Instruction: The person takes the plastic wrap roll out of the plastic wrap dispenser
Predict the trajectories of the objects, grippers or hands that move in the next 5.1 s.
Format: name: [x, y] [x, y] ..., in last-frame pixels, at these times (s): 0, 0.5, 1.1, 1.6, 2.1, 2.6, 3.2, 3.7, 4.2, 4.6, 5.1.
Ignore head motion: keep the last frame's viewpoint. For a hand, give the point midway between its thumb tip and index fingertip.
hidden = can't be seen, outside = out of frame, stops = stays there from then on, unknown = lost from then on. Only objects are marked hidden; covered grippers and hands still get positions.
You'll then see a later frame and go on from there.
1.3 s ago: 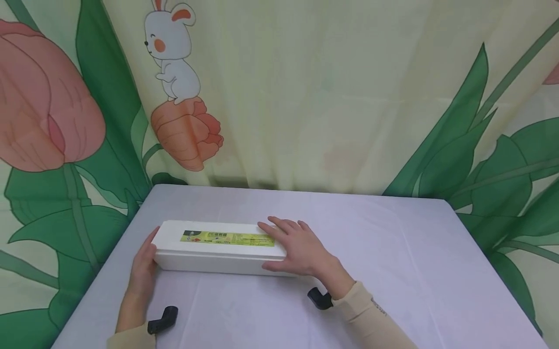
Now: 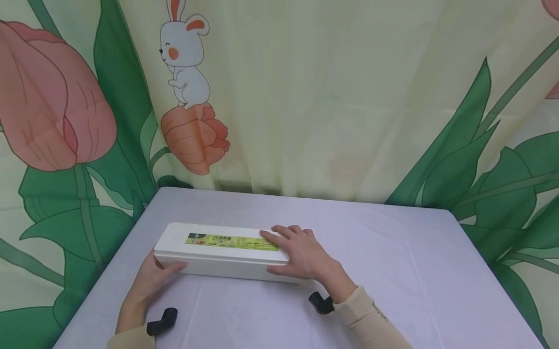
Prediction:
white dispenser lid with yellow-green label: [232, 244] [231, 244] [236, 239] [244, 233] [252, 231] [261, 229] [276, 227] [288, 227] [294, 228] [299, 228] [304, 228]
left hand: [180, 249] [180, 251] [179, 247] [180, 241] [186, 239] stops
right hand: [266, 252] [267, 252] [271, 249] [279, 246] [286, 244] [296, 243] [309, 242] [319, 244] [326, 245] [330, 246] [336, 247]

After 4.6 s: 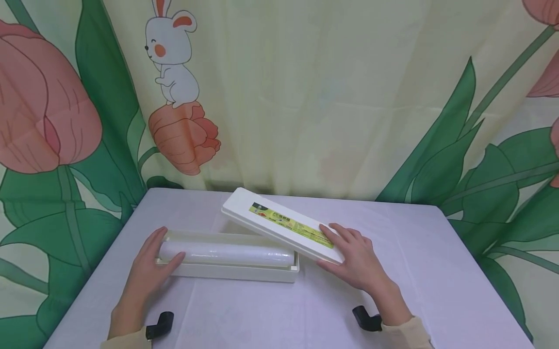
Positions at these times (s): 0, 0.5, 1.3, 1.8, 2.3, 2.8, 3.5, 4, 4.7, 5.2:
white dispenser lid with yellow-green label: [291, 227] [296, 227] [307, 229] [312, 230] [319, 232] [326, 233] [341, 237] [348, 240] [360, 248] [365, 251]
right hand: [322, 245] [328, 246] [337, 249] [343, 251] [350, 253] [356, 254] [369, 259] [376, 263] [387, 271] [391, 274]

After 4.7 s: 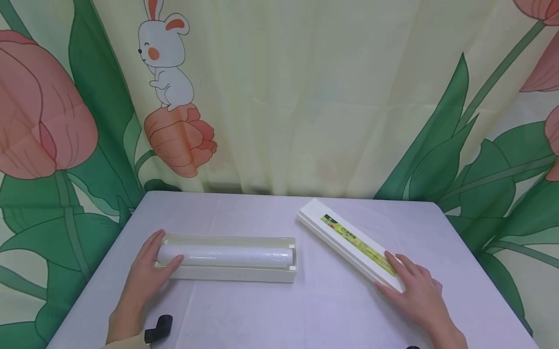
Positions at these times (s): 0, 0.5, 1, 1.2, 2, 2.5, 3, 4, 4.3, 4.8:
white dispenser lid with yellow-green label: [357, 246] [363, 249] [369, 250] [370, 250] [370, 255] stops
right hand: [385, 269] [389, 271] [395, 273] [396, 273] [391, 281] [389, 279] [382, 267] [357, 251] [348, 247] [334, 242]

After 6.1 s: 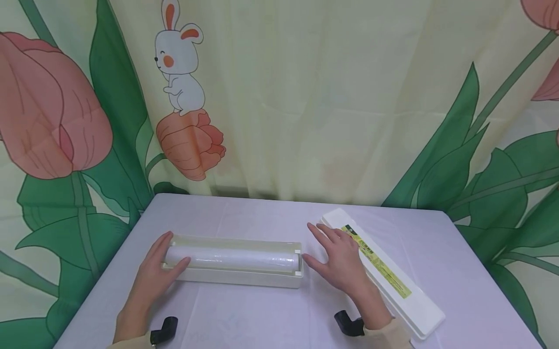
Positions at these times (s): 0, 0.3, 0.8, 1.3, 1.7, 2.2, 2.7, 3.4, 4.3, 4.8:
plastic wrap roll: [232, 259] [232, 259] [232, 259] [232, 259] [232, 259] [232, 259] [233, 258] [233, 257] [234, 253] [242, 249]
right hand: [310, 241] [304, 241] [292, 244] [280, 249] [275, 253] [271, 257] [266, 262] [264, 258] [266, 257] [274, 253]

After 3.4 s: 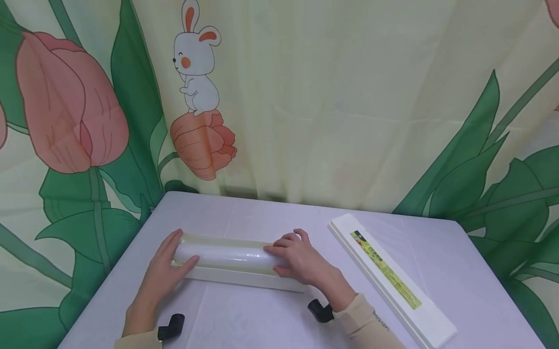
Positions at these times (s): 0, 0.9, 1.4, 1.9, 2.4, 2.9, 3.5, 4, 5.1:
plastic wrap roll: [242, 258] [243, 254] [252, 250] [259, 241] [276, 229] [292, 229] [307, 231] [319, 237] [341, 250]
right hand: [272, 260] [274, 259] [283, 256] [295, 249] [310, 243] [323, 247] [337, 249] [349, 255] [370, 273]

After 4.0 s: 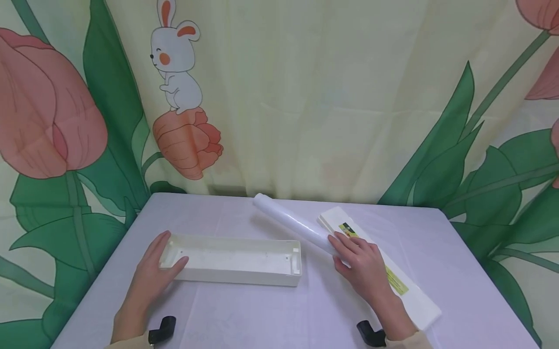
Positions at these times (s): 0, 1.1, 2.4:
plastic wrap roll: [307, 232] [329, 244] [337, 261]
right hand: [337, 249] [359, 264] [360, 289]

